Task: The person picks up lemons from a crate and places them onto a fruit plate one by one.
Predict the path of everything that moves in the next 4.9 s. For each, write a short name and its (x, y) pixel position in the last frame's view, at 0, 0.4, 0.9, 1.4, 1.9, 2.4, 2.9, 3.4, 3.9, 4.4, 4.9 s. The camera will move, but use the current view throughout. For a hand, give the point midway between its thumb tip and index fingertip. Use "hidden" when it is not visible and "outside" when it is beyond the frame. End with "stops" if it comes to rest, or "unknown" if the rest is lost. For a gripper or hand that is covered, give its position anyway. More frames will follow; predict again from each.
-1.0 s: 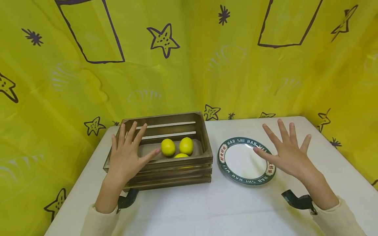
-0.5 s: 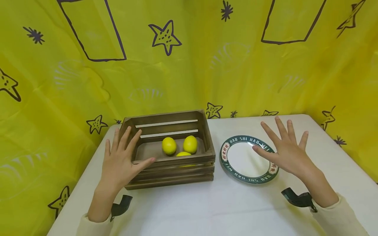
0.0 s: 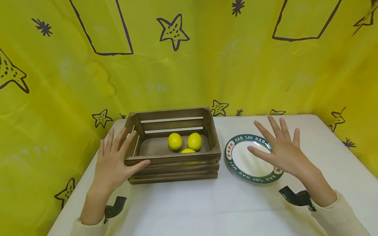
left hand: (144, 147) (136, 149) (131, 151) stops
right hand: (256, 135) (245, 132) (233, 128) (219, 127) (207, 122) (199, 118) (188, 115) (178, 114) (169, 117) (166, 121) (167, 128)

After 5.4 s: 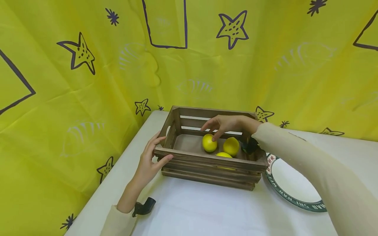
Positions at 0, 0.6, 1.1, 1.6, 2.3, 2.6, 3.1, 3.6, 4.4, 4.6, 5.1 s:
yellow lemon: (210, 143) (210, 143) (213, 145) (214, 145) (212, 145) (210, 142) (209, 138) (208, 132) (208, 120) (208, 119) (221, 119)
right hand: (210, 135) (211, 142) (213, 146) (214, 150) (213, 148) (211, 145) (210, 141) (210, 134) (210, 121) (211, 120) (224, 122)

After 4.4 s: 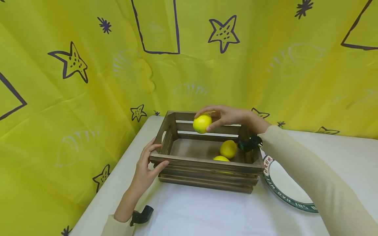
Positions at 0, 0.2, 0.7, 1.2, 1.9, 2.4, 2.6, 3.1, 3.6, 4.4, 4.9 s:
yellow lemon: (202, 123) (203, 122) (215, 123) (235, 124) (262, 127) (275, 137) (277, 144) (280, 158) (282, 162) stops
right hand: (204, 124) (205, 123) (218, 125) (239, 127) (266, 130) (279, 140) (281, 146) (283, 158) (284, 163) (283, 163) (286, 161)

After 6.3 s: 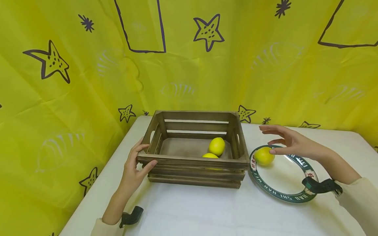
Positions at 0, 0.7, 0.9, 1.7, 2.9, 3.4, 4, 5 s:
yellow lemon: (217, 147) (217, 147) (217, 147) (217, 147) (217, 147) (217, 147) (217, 147) (207, 143)
right hand: (269, 140) (254, 127) (247, 125) (222, 123) (211, 142) (214, 147) (219, 150) (207, 144)

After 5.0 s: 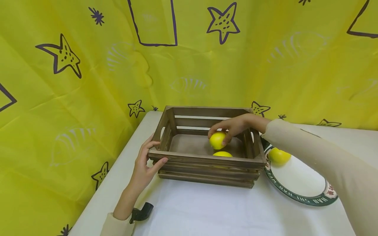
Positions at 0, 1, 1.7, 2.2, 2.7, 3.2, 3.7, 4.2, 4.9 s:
yellow lemon: (219, 140) (217, 131) (234, 126) (251, 129) (274, 129) (297, 134) (302, 141) (303, 145) (300, 154)
right hand: (219, 142) (219, 131) (236, 127) (255, 131) (278, 131) (302, 134) (306, 140) (305, 144) (301, 153)

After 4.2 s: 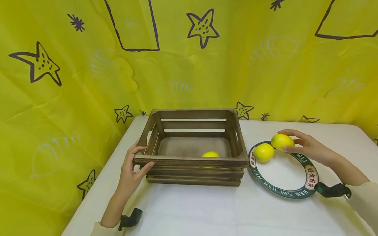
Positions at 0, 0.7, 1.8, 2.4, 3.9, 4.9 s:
yellow lemon: (282, 142) (281, 151) stops
right hand: (285, 141) (282, 149) (290, 143) (289, 136) (242, 134) (211, 144)

